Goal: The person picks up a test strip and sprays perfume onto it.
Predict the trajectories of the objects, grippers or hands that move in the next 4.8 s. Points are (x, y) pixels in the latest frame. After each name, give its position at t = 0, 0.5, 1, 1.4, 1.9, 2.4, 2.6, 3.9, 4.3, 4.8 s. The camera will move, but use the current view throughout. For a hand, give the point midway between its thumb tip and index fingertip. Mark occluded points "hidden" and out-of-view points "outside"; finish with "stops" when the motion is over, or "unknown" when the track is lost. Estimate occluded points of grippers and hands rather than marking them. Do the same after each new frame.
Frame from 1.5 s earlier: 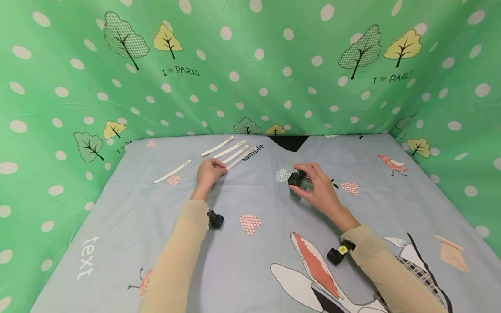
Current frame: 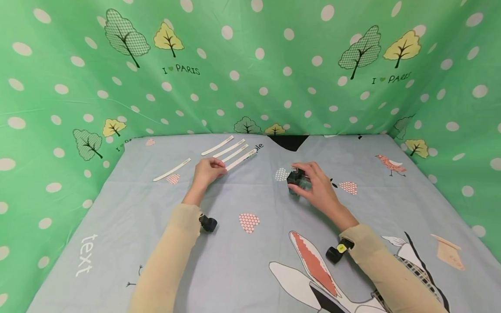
white paper test strip: (241, 159) (243, 159) (246, 160) (248, 161) (251, 161) stops
left hand: (221, 169) (222, 170) (226, 170) (228, 170) stops

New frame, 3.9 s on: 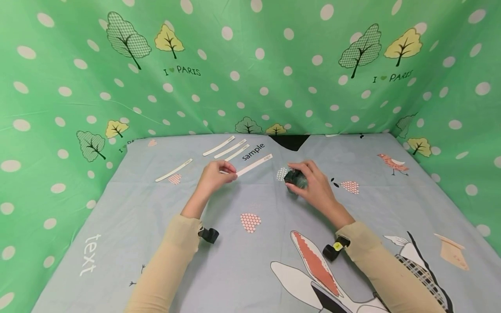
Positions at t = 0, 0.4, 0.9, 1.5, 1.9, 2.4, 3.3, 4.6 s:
white paper test strip: (254, 165) (252, 165) (251, 165) (248, 164) (246, 165) (243, 166) (229, 164) (206, 162)
left hand: (232, 174) (231, 174) (230, 174) (227, 174) (225, 175) (222, 175) (207, 175) (185, 174)

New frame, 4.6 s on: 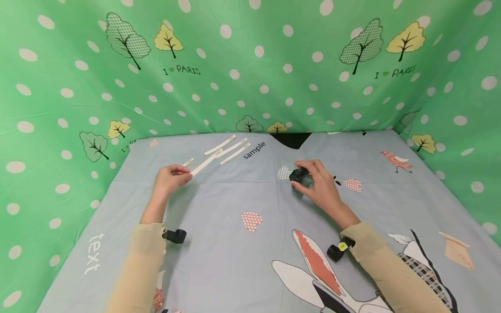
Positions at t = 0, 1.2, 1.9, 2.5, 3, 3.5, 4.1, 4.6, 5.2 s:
white paper test strip: (207, 162) (191, 167) (187, 171) (184, 173) stops
left hand: (186, 174) (168, 180) (163, 184) (160, 186) (157, 186) (159, 182) (166, 178) (173, 174) (183, 169)

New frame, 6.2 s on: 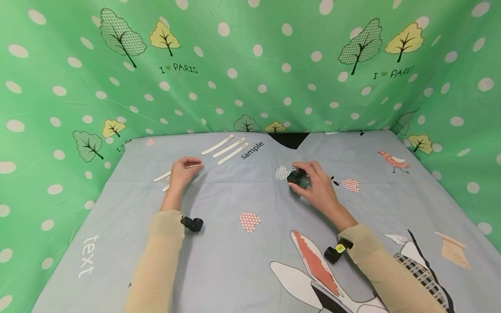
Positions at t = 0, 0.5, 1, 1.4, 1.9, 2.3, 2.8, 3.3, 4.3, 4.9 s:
white paper test strip: (233, 154) (233, 154) (233, 154) (233, 154) (233, 154) (233, 153) (234, 154) (236, 155) (242, 158) (244, 161)
left hand: (197, 163) (204, 160) (211, 159) (214, 160) (215, 161) (214, 162) (216, 162) (217, 164) (222, 167) (223, 171)

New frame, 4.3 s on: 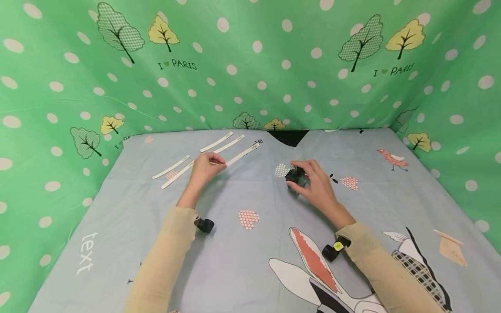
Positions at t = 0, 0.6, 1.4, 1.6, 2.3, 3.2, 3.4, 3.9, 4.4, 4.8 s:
white paper test strip: (241, 156) (244, 158) (246, 163) (246, 163) (251, 163) (256, 163) (255, 161) (239, 160) (219, 163) (207, 167)
left hand: (221, 165) (222, 169) (223, 173) (224, 173) (227, 174) (231, 174) (229, 173) (213, 173) (195, 176) (182, 181)

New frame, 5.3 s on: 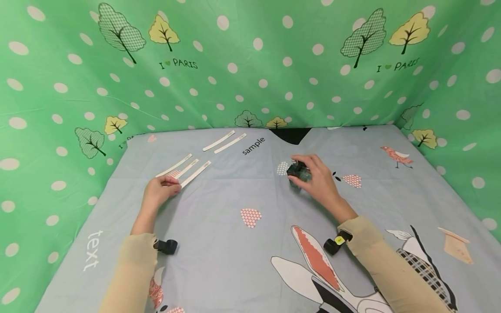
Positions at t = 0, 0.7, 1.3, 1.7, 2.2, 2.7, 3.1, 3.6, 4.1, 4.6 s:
left hand: (174, 186) (171, 176) (184, 164) (194, 159) (203, 153) (207, 151) (208, 152) stops

